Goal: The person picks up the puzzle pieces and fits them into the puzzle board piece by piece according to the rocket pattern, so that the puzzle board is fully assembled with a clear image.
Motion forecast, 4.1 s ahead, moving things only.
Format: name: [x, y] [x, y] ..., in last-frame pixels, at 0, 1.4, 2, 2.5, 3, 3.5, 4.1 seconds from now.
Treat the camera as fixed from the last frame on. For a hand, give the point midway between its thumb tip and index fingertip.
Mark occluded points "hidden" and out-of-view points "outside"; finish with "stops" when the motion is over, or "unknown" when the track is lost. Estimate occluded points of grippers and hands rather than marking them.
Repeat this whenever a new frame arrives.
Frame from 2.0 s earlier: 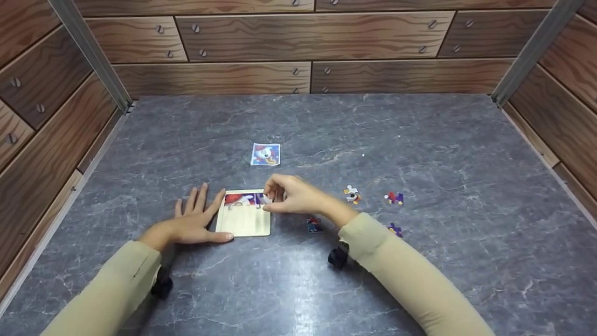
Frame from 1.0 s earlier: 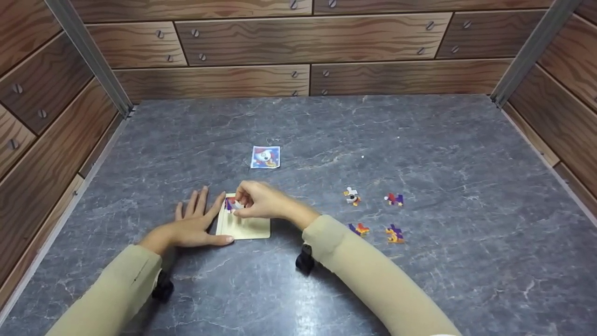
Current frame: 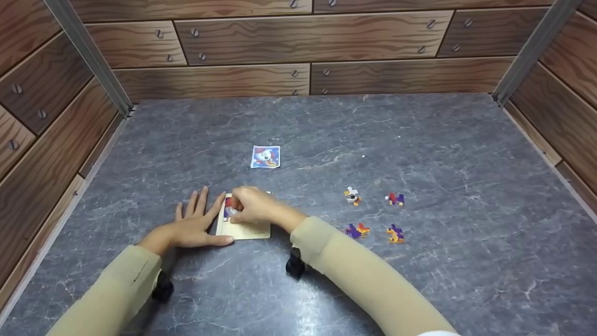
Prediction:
right hand: [244, 218] [242, 218] [269, 207] [304, 198] [341, 191] [363, 196] [364, 201]

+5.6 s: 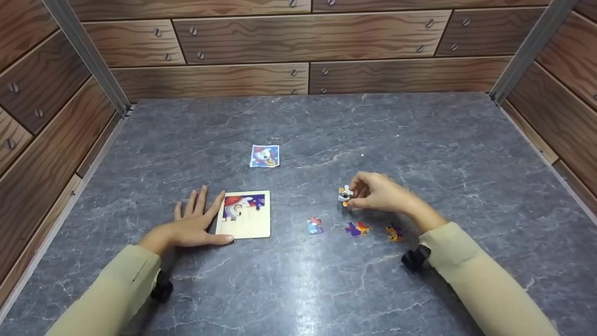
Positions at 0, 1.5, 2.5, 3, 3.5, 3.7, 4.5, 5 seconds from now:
white, black and orange puzzle piece: [345, 196] [289, 199] [254, 209] [245, 211] stops
right hand: [357, 203] [302, 206] [269, 216] [262, 217] [261, 218] [258, 217] [256, 221] [269, 210]

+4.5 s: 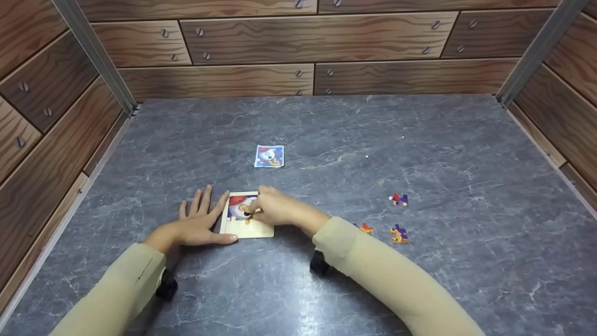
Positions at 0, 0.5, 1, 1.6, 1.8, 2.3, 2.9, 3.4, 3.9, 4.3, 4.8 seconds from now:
right hand: [260, 221] [273, 210] [298, 205] [349, 197] [364, 196] [399, 195] [408, 204] stops

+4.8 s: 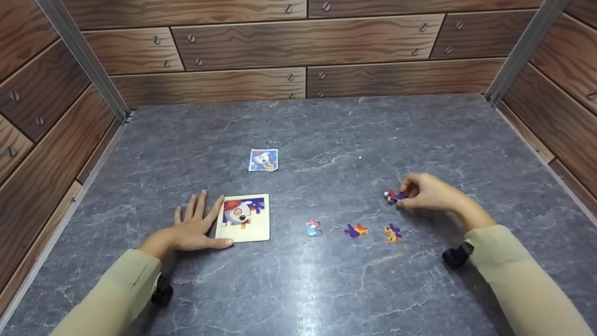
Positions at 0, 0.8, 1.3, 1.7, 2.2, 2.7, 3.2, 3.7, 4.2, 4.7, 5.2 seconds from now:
red and purple puzzle piece: [395, 196] [377, 194] [357, 196] [342, 200] [318, 199] [296, 202] [272, 208] [256, 210] stops
right hand: [405, 203] [388, 204] [369, 205] [355, 208] [332, 208] [311, 210] [288, 215] [273, 217] [272, 218] [272, 220] [266, 220]

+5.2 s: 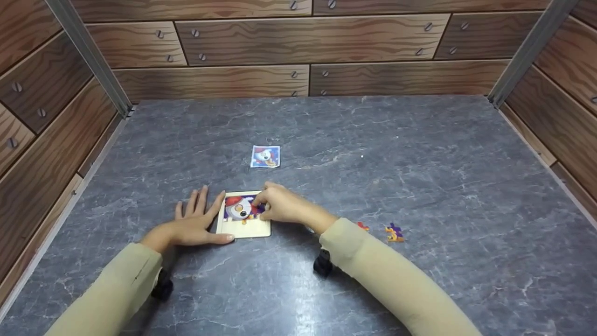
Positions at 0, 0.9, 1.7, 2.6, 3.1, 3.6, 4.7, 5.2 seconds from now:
blue and red puzzle piece: [315, 225] [315, 225] [315, 225] [314, 226] [314, 226] [314, 226] [288, 218] [264, 221]
right hand: [267, 217] [268, 217] [301, 212] [325, 230] [326, 232] [327, 232] [300, 224] [278, 227]

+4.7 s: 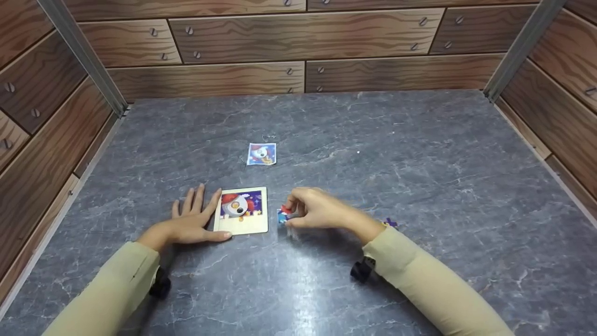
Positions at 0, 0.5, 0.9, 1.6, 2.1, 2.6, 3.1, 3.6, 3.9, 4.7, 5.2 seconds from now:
blue and red puzzle piece: [285, 215] [261, 218] [241, 221] [227, 220] stops
right hand: [297, 221] [274, 224] [255, 226] [242, 227] [242, 228] [239, 228] [243, 224] [243, 224] [246, 222] [299, 216] [338, 217]

